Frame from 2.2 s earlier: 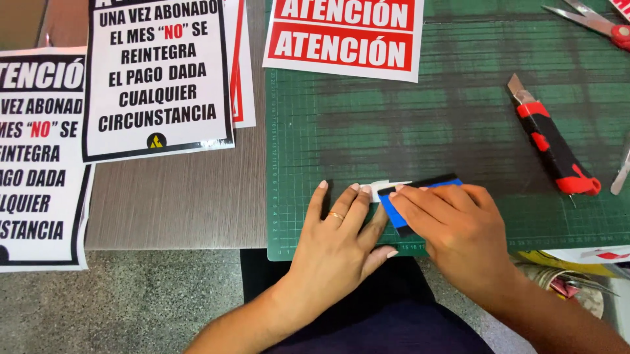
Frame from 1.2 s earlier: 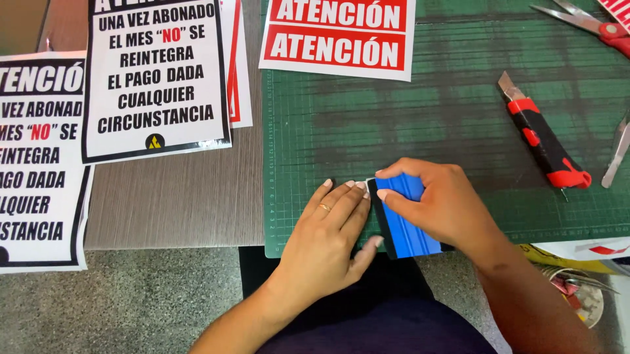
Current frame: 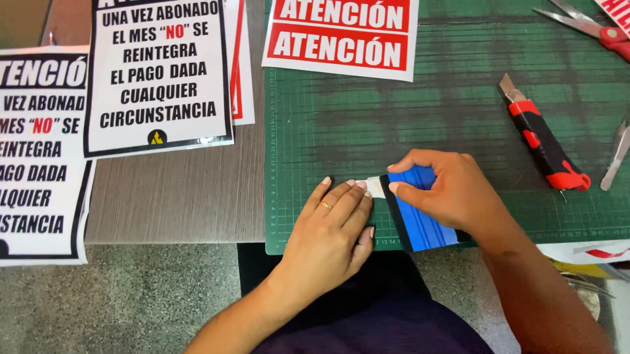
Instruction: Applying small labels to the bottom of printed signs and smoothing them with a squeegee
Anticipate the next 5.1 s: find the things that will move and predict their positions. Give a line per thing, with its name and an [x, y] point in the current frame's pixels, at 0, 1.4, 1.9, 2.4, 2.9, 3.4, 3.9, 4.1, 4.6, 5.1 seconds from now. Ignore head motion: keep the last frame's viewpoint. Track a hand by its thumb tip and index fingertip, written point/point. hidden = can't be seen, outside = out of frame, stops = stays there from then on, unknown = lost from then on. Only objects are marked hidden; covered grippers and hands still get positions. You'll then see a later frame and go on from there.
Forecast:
blue squeegee: [421, 209] outside stops
small yellow logo label on transfer tape: [375, 187] [392, 172] [392, 173] [388, 172] [383, 193] [389, 192] [396, 192] [398, 194] stops
left hand: [371, 228]/[372, 197] [376, 194]/[377, 163] [375, 195]/[375, 168] [372, 190]/[375, 165] [368, 198]/[378, 172] [365, 201]/[378, 203] [364, 196]/[378, 190] [370, 203]/[377, 202] [387, 217]/[399, 212] [387, 217]/[398, 211]

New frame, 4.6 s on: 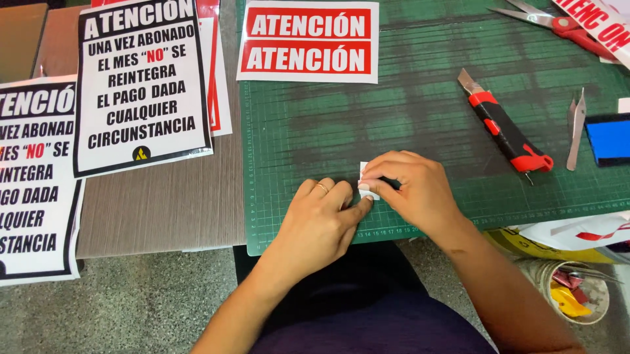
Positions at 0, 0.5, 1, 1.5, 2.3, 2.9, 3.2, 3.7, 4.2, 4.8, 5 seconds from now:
small yellow logo label on transfer tape: [368, 189] [369, 189] [369, 189] [369, 190] [369, 191] [369, 189] [374, 187] [403, 204] [408, 198] [427, 147] [426, 153]
small white backing paper: [365, 168] [365, 167] [365, 170] [365, 171] [367, 170] [448, 102] [553, 96] [542, 111] stops
black and white ATENCIÓN sign: [30, 182] [30, 182] [30, 182] [30, 182] [30, 182] [30, 182] [30, 182] [30, 182] [30, 182] [30, 182] [16, 184]
left hand: [356, 211]/[368, 206] [356, 211]/[368, 205] [356, 211]/[368, 205] [356, 211]/[368, 205] [356, 213]/[369, 204] [359, 212]/[370, 199] [358, 210]/[375, 196] [355, 206]/[398, 214] [357, 202]/[399, 207] [127, 256]/[140, 217] [39, 269]/[38, 257]
right hand: [363, 180]/[362, 182] [366, 175]/[363, 178] [376, 186]/[377, 186] [376, 180]/[378, 180] [375, 176]/[379, 175] [468, 121]/[463, 112] [568, 118]/[554, 102] [411, 183]/[378, 192] [405, 196]/[391, 200] [435, 148]/[430, 157] [442, 155]/[430, 156]

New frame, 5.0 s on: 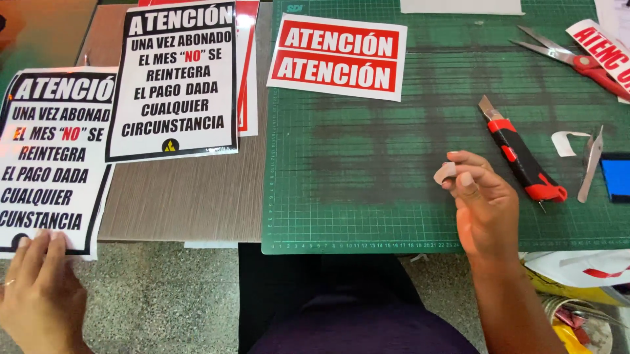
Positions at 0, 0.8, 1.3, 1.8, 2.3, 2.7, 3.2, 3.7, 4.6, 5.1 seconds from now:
small yellow logo label on transfer tape: [444, 173] [449, 179] [447, 177] [460, 175] [414, 194] [381, 219] stops
black and white ATENCIÓN sign: [49, 163] hidden hidden [300, 136] [370, 140] stops
right hand: [460, 176]/[448, 176] [462, 178]/[452, 181] [458, 179]/[450, 180] [462, 176]/[460, 181] [417, 195]/[418, 190] [380, 213]/[386, 216] [386, 213]/[386, 218] [383, 213]/[383, 218] stops

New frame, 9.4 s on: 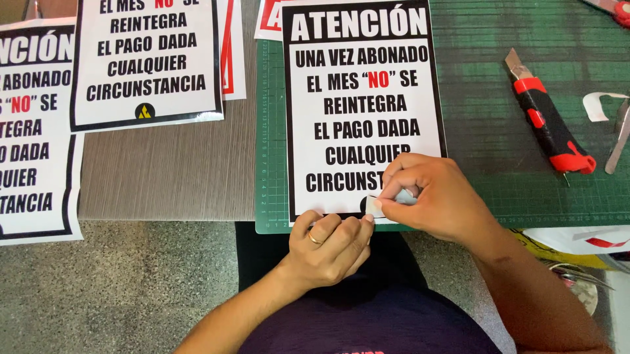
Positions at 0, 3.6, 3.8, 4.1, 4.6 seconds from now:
blue squeegee: hidden hidden [602, 144] [454, 197] [404, 189]
left hand: [365, 232]/[368, 221] [358, 229]/[373, 219] [361, 225]/[371, 217] [353, 220]/[371, 216] [364, 227]/[371, 218]

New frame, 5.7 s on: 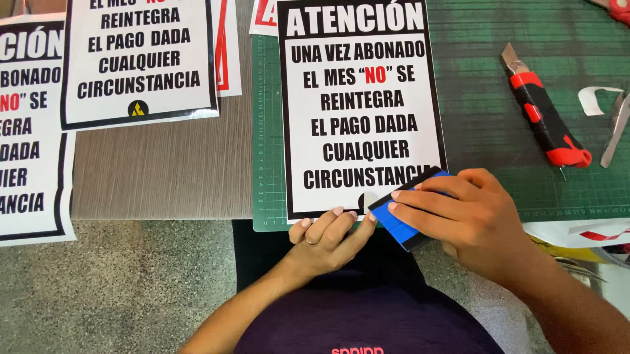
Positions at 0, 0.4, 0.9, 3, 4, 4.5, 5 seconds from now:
blue squeegee: [408, 207] [402, 195] [411, 207] [622, 80] [607, 89] stops
left hand: [365, 223]/[370, 218] [357, 230]/[367, 223] [354, 233]/[365, 222] [356, 225]/[366, 220] stops
right hand: [425, 204]/[393, 208] [406, 199]/[385, 194] [419, 209]/[392, 206] [618, 89]/[594, 100] [387, 189]/[368, 190] [387, 183]/[367, 180] [375, 184]/[366, 188]

